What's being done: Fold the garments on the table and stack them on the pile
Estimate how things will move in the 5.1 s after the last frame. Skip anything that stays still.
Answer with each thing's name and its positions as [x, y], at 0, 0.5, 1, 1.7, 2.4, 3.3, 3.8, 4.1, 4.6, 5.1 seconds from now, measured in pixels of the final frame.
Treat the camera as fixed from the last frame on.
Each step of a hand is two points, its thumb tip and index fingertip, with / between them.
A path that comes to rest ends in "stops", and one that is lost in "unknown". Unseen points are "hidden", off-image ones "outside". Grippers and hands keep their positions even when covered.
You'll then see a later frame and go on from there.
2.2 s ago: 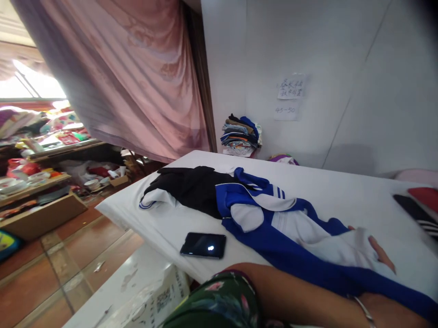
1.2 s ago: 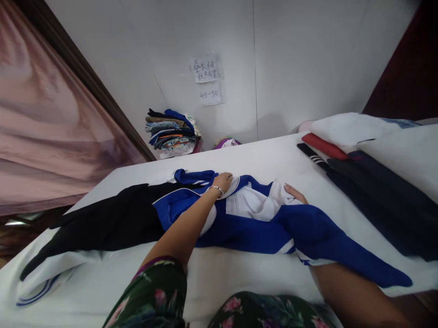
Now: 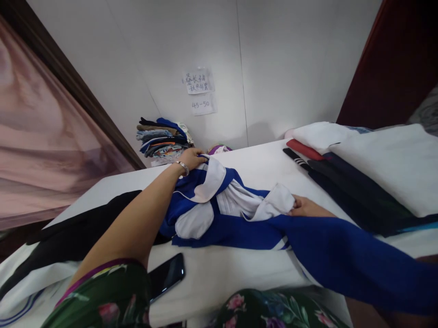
blue and white track jacket: [233, 211] [260, 176] [269, 210] [263, 212] [268, 215] [264, 210] [263, 211] [264, 213] [261, 215] [257, 212]
left hand: [206, 159]/[206, 158] [164, 117]/[166, 115] [167, 130]/[166, 133] [240, 206]/[237, 201] [244, 213]/[243, 207] [230, 224]/[228, 212] [270, 230]/[271, 223] [220, 206]/[221, 203] [194, 195]/[193, 196] [181, 188]/[182, 188]
right hand: [289, 214]/[280, 202] [394, 115]/[378, 104] unknown

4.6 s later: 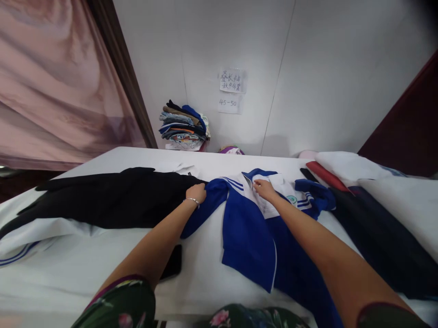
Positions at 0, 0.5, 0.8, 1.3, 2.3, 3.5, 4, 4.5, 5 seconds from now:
left hand: [205, 189]/[203, 189] [193, 177]/[193, 178] [217, 186]/[218, 182] [259, 281]/[255, 261] [239, 237]/[236, 236] [281, 196]/[276, 199] unknown
right hand: [253, 186]/[251, 184] [250, 179]/[251, 181] [261, 173]/[259, 175] [256, 192]/[256, 192] [268, 245]/[264, 221] [293, 262]/[286, 238] [275, 261]/[270, 233] [277, 280]/[266, 255] [282, 291]/[270, 261]

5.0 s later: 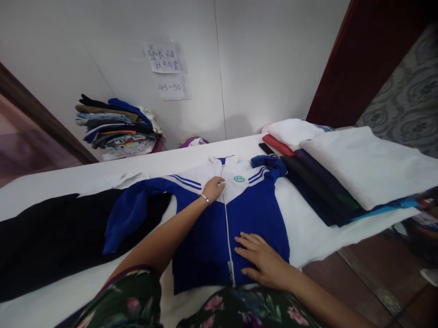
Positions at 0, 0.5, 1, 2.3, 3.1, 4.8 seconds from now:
blue and white track jacket: [228, 220] [228, 218] [226, 220] [225, 222] [228, 231] [228, 221]
left hand: [224, 184]/[224, 182] [224, 260]/[223, 245] [221, 277]/[224, 266] [189, 250]/[198, 249] [172, 256]/[172, 250] [205, 210]/[199, 200]
right hand: [246, 274]/[233, 250] [242, 295]/[231, 258] [251, 250]/[246, 252] [277, 241]/[273, 223] [287, 245]/[283, 225] [290, 156]/[286, 155]

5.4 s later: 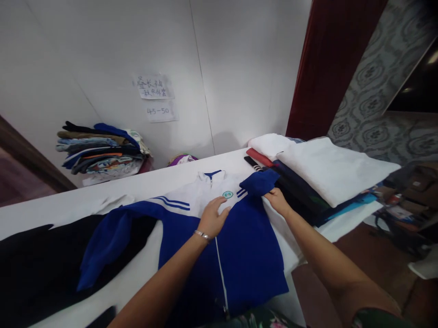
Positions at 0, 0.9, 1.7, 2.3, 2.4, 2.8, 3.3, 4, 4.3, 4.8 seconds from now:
blue and white track jacket: [218, 237] [221, 237] [217, 241] [212, 245] [212, 248] [212, 239] [213, 238] [213, 238] [216, 236] [216, 240]
left hand: [227, 207]/[227, 200] [232, 139]/[229, 141] [175, 143]/[173, 144] [195, 165]/[192, 160] [217, 193]/[217, 183] [243, 265]/[250, 250] [257, 296]/[259, 262] [265, 315]/[261, 262] [261, 313]/[262, 262] [266, 319]/[264, 262]
right hand: [260, 192]/[258, 192] [265, 207]/[270, 192] [249, 250]/[240, 227] [242, 249]/[238, 237] [245, 238]/[241, 231] [245, 225]/[246, 211] [247, 231]/[243, 216] [219, 199]/[224, 185] [222, 193]/[228, 185] [225, 197]/[228, 191]

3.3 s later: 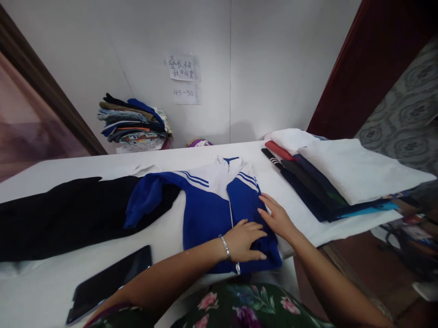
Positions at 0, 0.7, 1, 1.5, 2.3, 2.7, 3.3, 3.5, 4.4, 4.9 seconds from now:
blue and white track jacket: [229, 211] [228, 212] [229, 212] [230, 215] [230, 215] [232, 217] [227, 217] [219, 220] [201, 226] [211, 223]
left hand: [264, 261]/[269, 237] [269, 276]/[270, 238] [266, 275]/[270, 238] [270, 279]/[273, 238] [185, 207]/[180, 195] [143, 212]/[130, 214] [106, 172]/[117, 165] [123, 151]/[135, 150] [132, 138]/[132, 121] [142, 143]/[130, 119]
right hand: [260, 211]/[257, 199] [236, 181]/[241, 170] [238, 176]/[244, 171] [240, 181]/[243, 177] [240, 206]/[242, 195] [240, 206]/[241, 195] [240, 206]/[242, 196] [234, 195]/[235, 187] [140, 166]/[145, 161] [163, 135]/[162, 138]

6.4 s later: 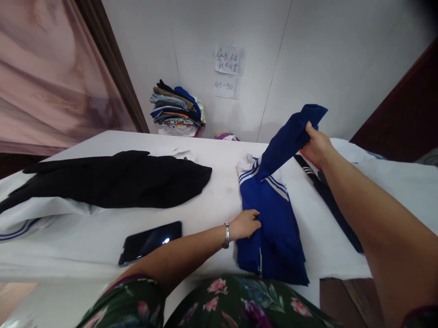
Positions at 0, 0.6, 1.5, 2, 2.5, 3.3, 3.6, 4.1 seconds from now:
blue and white track jacket: [269, 220] [269, 221] [268, 218] [264, 218] [263, 217] [263, 216] [238, 216] [235, 216]
left hand: [258, 224]/[261, 215] [258, 208]/[259, 206] unknown
right hand: [307, 122]/[300, 122] [292, 163]/[281, 162] [277, 253]/[253, 238] [246, 233]/[239, 217] [266, 215]/[261, 203] [273, 247]/[267, 239] [246, 261]/[242, 262] [285, 179]/[290, 177]

